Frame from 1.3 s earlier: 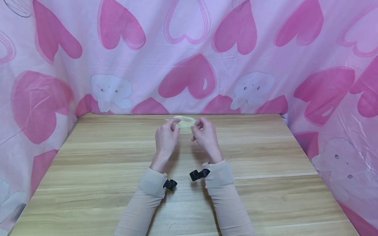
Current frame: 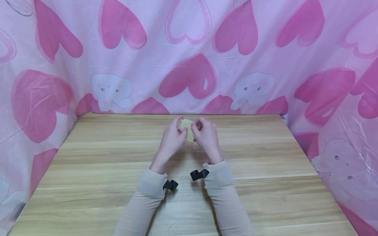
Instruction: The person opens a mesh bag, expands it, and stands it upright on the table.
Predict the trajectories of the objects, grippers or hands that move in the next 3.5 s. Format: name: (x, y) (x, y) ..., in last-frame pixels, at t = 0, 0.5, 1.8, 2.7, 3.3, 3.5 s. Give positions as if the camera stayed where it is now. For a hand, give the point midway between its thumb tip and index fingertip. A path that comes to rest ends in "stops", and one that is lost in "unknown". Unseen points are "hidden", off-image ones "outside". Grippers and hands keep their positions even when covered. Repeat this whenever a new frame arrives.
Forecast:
pale yellow mesh drawstring bag: (188, 128) (186, 129) (190, 128) (189, 123) (187, 121) (194, 123)
right hand: (194, 125) (196, 126) (197, 123) (197, 120) (194, 122) (201, 120)

